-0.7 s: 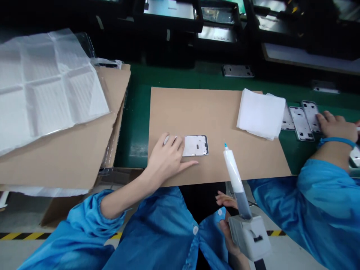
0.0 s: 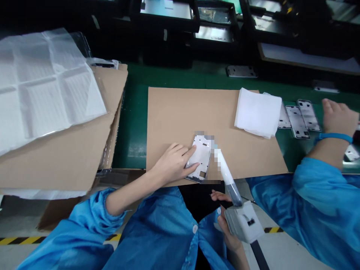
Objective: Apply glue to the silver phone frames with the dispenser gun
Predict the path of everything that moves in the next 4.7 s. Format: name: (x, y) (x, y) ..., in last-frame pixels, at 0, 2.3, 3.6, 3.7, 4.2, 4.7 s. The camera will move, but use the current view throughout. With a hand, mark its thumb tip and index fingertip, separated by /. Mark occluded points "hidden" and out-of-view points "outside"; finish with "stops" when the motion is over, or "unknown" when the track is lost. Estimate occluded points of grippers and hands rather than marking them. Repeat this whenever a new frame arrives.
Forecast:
glue dispenser gun: (238, 204) (227, 195) (219, 190) stops
right hand: (324, 108)/(322, 101) (312, 117)/(310, 111) (310, 116)/(306, 112) stops

